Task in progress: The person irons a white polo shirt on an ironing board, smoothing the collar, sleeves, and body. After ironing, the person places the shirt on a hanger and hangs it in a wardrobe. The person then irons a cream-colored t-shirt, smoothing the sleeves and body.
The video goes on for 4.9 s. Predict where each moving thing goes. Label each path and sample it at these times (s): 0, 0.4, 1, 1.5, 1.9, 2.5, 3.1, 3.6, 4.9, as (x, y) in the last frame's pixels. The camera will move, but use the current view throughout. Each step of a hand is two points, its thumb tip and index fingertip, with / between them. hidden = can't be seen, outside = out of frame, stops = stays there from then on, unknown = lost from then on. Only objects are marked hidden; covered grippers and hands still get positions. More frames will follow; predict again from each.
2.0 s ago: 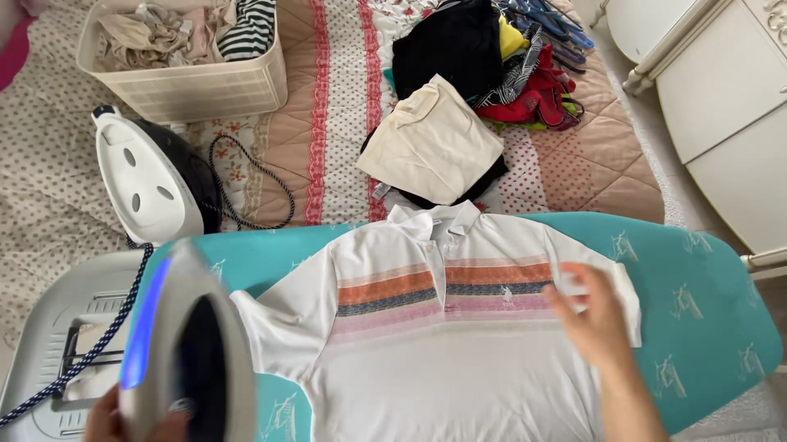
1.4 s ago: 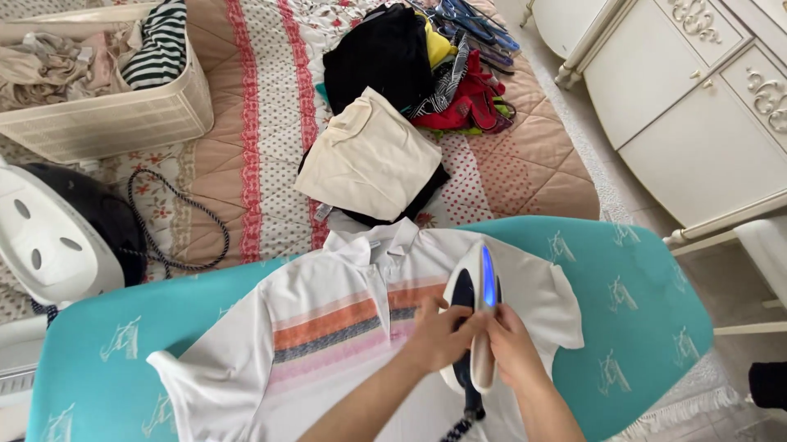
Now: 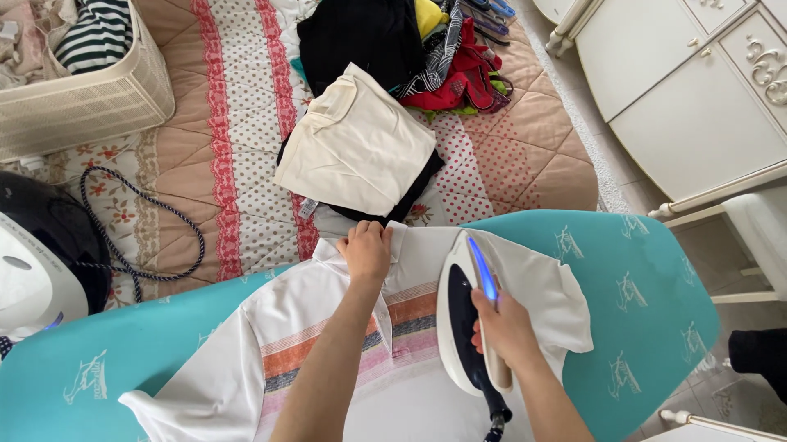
white and navy steam iron: (472, 317) (475, 324) (473, 378) (441, 389) (289, 438) (289, 406) outside outside outside
left hand: (389, 228)/(382, 233) (390, 230)/(382, 234) (330, 287)/(323, 277) (189, 433)/(135, 426) outside (121, 431)/(120, 436) outside outside (350, 332)/(310, 313)
right hand: (474, 292)/(478, 309) (482, 296)/(482, 314) (470, 357)/(471, 358) (430, 366)/(440, 373) (261, 421)/(284, 425) (257, 395)/(280, 400) outside (331, 362)/(337, 338) (496, 286)/(506, 256)

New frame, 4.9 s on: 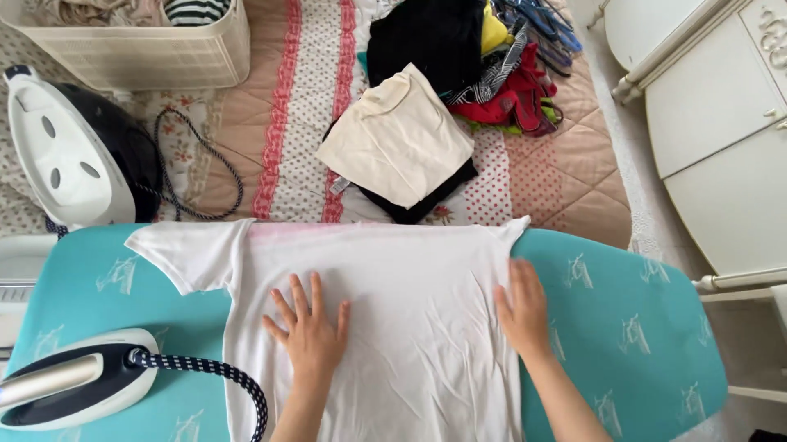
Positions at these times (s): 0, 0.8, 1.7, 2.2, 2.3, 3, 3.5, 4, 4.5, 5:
white and navy steam iron: (71, 381) (71, 381) (71, 381) (95, 354) (141, 313) (288, 311) (273, 349) (352, 307) (356, 365) (340, 354)
left hand: (346, 306)/(314, 278) (313, 265)/(279, 243) (332, 419)/(308, 387) outside outside outside outside outside/(241, 341) outside/(230, 329) outside/(225, 334)
right hand: (497, 299)/(514, 273) (467, 269)/(484, 238) (222, 364)/(217, 324) (83, 352)/(96, 321) (141, 317)/(154, 289) (275, 310)/(288, 298) (259, 350)/(271, 342) (362, 319)/(368, 285) (370, 371)/(365, 354) (348, 356)/(344, 344)

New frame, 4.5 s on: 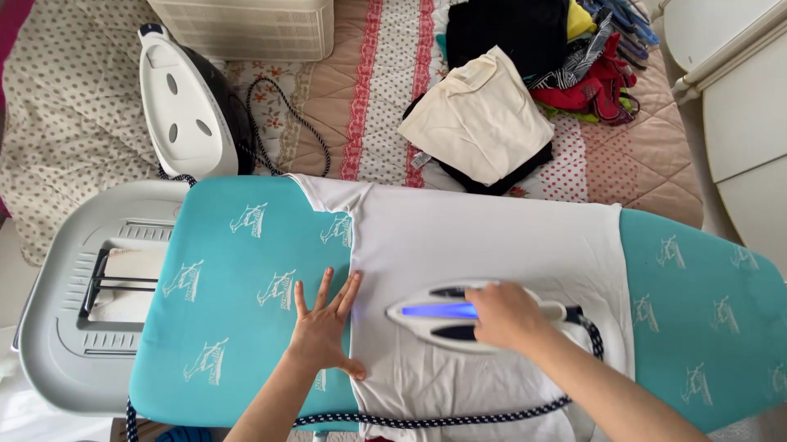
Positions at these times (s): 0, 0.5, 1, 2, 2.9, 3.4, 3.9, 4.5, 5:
white and navy steam iron: (465, 318) (452, 307) (514, 297) (493, 287) (555, 287) (578, 303) (573, 305) (601, 308) (605, 314)
white polo shirt with chest stripes: (489, 270) (489, 270) (489, 270) (489, 270) (489, 270) (489, 270) (489, 270) (489, 270) (469, 285)
left hand: (358, 384)/(354, 275) (351, 392)/(350, 279) (347, 388)/(369, 282) (516, 279)/(478, 248) (564, 274)/(560, 268) (585, 285)/(574, 276) (580, 290)/(567, 286) (631, 302)/(595, 286) (626, 335)/(603, 278)
right hand: (484, 322)/(476, 308) (465, 307)/(458, 296) (519, 293)/(529, 286) (573, 284)/(572, 283) (674, 298)/(676, 302) (661, 299)/(661, 297) (608, 233)/(603, 211) (665, 316)/(651, 311) (618, 392)/(633, 395)

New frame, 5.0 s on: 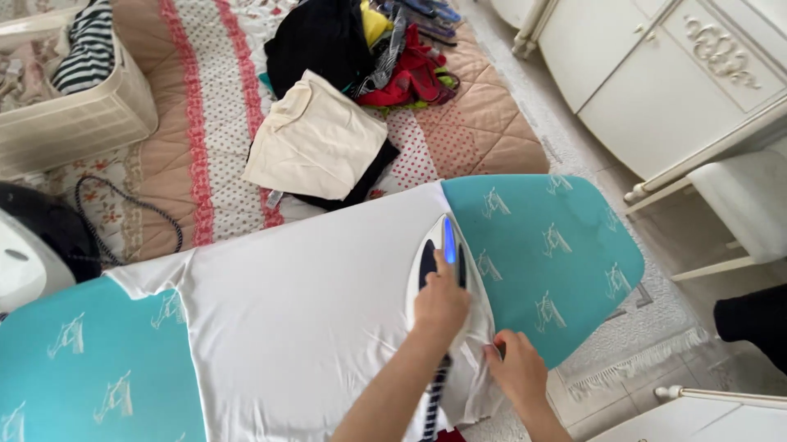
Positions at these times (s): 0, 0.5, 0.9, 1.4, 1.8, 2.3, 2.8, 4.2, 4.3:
white and navy steam iron: (440, 282) (418, 278) (462, 306) (472, 326) (453, 296) (452, 293) (381, 332) (119, 395) (128, 382)
white polo shirt with chest stripes: (332, 301) (332, 304) (348, 301) stops
left hand: (462, 293)/(431, 250) (437, 294)/(407, 247) (463, 286)/(442, 268) (439, 228)/(451, 212) (435, 187)/(437, 173) (262, 394)/(220, 367) outside outside outside
right hand: (485, 345)/(500, 342) (522, 372)/(529, 362) (468, 286)/(472, 304) (462, 320)/(468, 330) (444, 274)/(450, 287) (451, 297)/(450, 277) (386, 334)/(379, 325) (112, 368)/(130, 361) (154, 357)/(171, 335)

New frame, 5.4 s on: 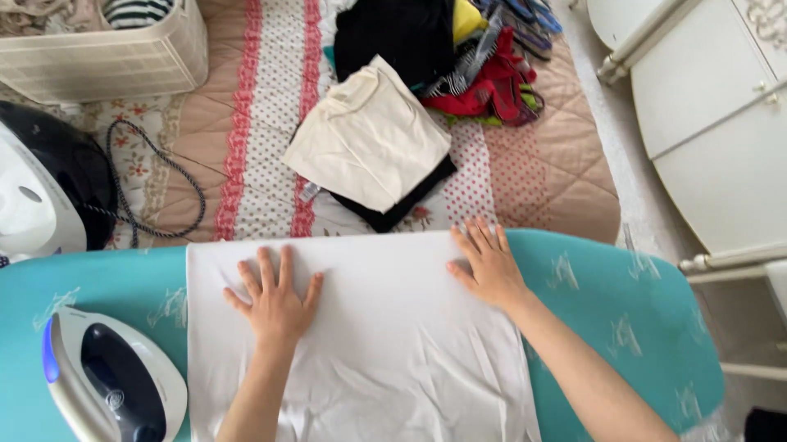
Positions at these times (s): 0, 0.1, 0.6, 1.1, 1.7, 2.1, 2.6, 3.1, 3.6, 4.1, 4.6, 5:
white and navy steam iron: (108, 378) (108, 378) (108, 378) (108, 378) (109, 357) (272, 350) outside outside (303, 341) (327, 398) (320, 398) outside
white polo shirt with chest stripes: (363, 325) (363, 325) (360, 357) stops
left hand: (317, 278)/(282, 249) (317, 274)/(283, 243) outside outside outside outside outside outside outside/(193, 423) outside outside outside/(175, 437)
right hand: (449, 264)/(456, 223) (450, 266)/(455, 228) outside/(499, 431) (244, 417)/(250, 399) (63, 341)/(96, 327) (254, 341)/(276, 338) outside outside (297, 338)/(294, 320) (333, 401)/(325, 385) (324, 407)/(318, 390) outside

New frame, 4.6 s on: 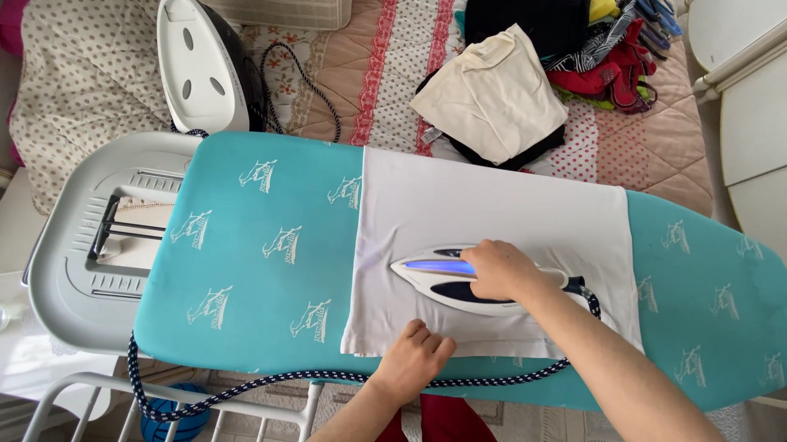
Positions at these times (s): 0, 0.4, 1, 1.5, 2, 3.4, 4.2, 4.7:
white and navy steam iron: (470, 279) (468, 327) (464, 316) (427, 256) (453, 231) (462, 295) (466, 236) (528, 257)
left hand: (435, 353)/(439, 348) (367, 341)/(363, 275) (359, 354)/(351, 267) (360, 356)/(344, 270) (358, 359)/(356, 270) (485, 308)/(471, 283) (470, 227)/(465, 226) (540, 247)/(540, 245)
right hand: (482, 281)/(473, 270) (488, 332)/(478, 326) (470, 315)/(464, 308) (433, 244)/(433, 234) (440, 214)/(453, 213) (497, 285)/(475, 291) (603, 222)/(616, 196) (614, 303)/(637, 308)

